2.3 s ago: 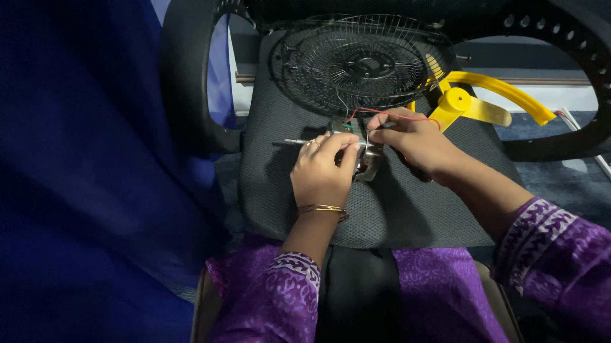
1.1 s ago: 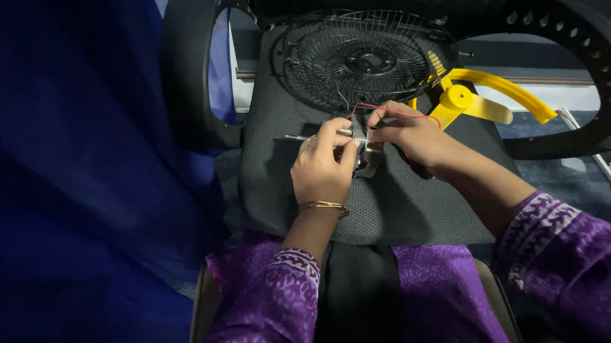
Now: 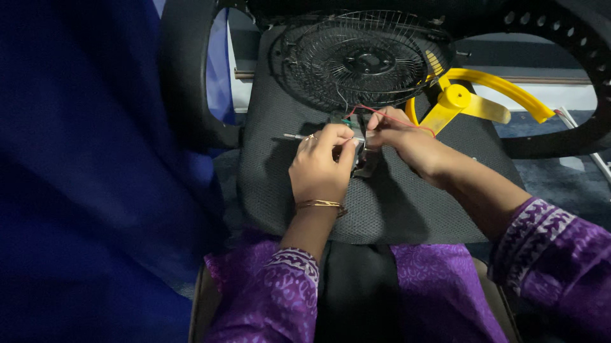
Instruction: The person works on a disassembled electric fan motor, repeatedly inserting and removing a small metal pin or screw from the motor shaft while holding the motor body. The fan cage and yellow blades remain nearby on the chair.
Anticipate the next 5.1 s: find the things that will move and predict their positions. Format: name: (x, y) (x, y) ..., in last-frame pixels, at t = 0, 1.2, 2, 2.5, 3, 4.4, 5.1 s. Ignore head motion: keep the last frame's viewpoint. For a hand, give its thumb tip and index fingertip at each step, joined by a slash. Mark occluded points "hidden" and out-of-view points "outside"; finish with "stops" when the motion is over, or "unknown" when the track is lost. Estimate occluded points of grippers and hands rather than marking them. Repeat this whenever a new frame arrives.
right hand: (374, 138)/(372, 133) (371, 146)/(372, 136) (368, 144)/(371, 133) (368, 145)/(370, 134) (369, 143)/(371, 131) (368, 143)/(366, 124) (372, 138)/(366, 120)

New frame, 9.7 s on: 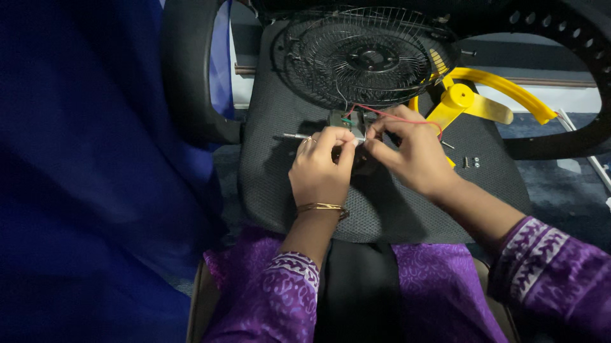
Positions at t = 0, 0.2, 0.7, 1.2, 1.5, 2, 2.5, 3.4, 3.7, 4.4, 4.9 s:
left hand: (352, 140)/(347, 138) (352, 139)/(346, 138) (352, 140)/(346, 138) (353, 141)/(347, 138) (352, 139)/(346, 137) (354, 138)/(348, 137) (354, 139)/(348, 137) (354, 140)/(348, 137) (354, 140)/(348, 137) (356, 142)/(330, 106) (357, 140)/(336, 106)
right hand: (372, 146)/(373, 137) (370, 146)/(372, 135) (370, 146)/(375, 135) (370, 146)/(373, 136) (370, 145)/(374, 137) (371, 145)/(375, 136) (371, 144)/(374, 136) (371, 145)/(373, 137) (373, 145)/(374, 137) (374, 142)/(373, 141) (375, 131)/(377, 129)

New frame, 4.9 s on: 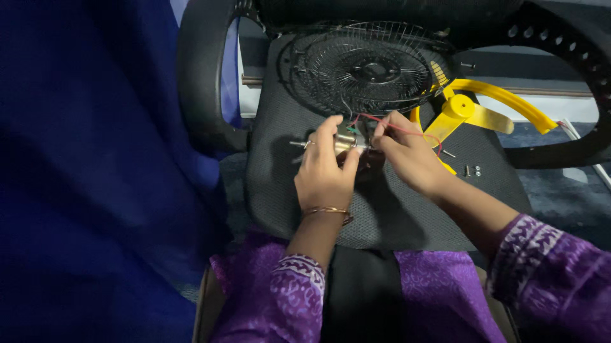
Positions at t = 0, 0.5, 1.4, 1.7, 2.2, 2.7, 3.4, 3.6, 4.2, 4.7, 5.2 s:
metal fan motor with wires: (356, 150) (370, 155) (377, 159) (377, 159) (377, 159) (377, 159) (377, 159) (377, 159) (374, 151) stops
left hand: (358, 149)/(337, 116) (361, 151)/(355, 140) (428, 187)/(432, 174) (417, 191)/(424, 181) (400, 195)/(402, 180) (383, 206)/(380, 189) (383, 207)/(379, 189) (384, 206)/(378, 189) (388, 174)/(340, 124) (384, 176)/(344, 123) (376, 167)/(346, 128)
right hand: (375, 140)/(377, 139) (436, 155)/(424, 160) (458, 176)/(469, 166) (459, 173)/(460, 156) (459, 173)/(461, 158) (452, 170)/(453, 165) (457, 171)/(453, 162) (454, 175)/(450, 169) (479, 172)/(477, 161) (482, 164)/(479, 161) (417, 149)/(407, 149)

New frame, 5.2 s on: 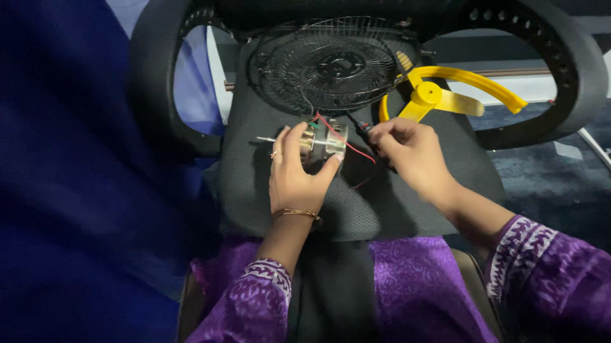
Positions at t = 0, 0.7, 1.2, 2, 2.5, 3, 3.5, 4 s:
left hand: (337, 157)/(303, 121) (318, 153)/(311, 145) (318, 153)/(310, 145) (318, 152)/(311, 141) (320, 151)/(313, 141) (318, 154)/(311, 142) stops
right hand: (381, 136)/(373, 137) (340, 150)/(340, 139) (337, 145)/(340, 139) (337, 150)/(339, 138) (345, 140)/(342, 139) (339, 137)/(335, 136) (338, 142)/(336, 135) (339, 135)/(336, 137)

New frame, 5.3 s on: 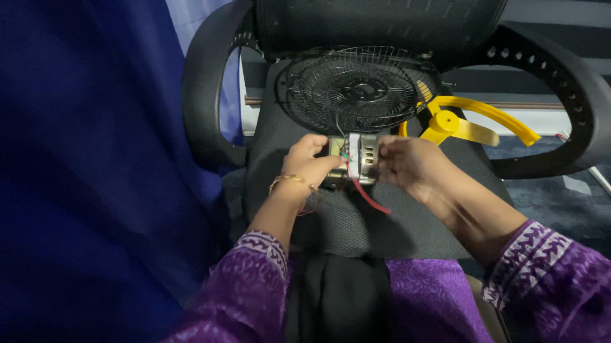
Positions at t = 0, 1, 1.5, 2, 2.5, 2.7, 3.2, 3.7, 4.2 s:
small metal nut: hidden (388, 148) (373, 158) (369, 148) (369, 154) (369, 158) (374, 160) (372, 160) hidden
left hand: (342, 160)/(328, 140) (352, 155)/(340, 155) (350, 181)/(334, 163) (349, 158)/(338, 154) (351, 160)/(345, 155) stops
right hand: (387, 143)/(376, 145) (391, 152)/(381, 145) (376, 164)/(373, 157) (374, 154)/(371, 149) (372, 159)/(369, 151) (374, 165)/(375, 158) (381, 163)/(380, 156) (375, 165)/(382, 157) (373, 166)/(378, 161)

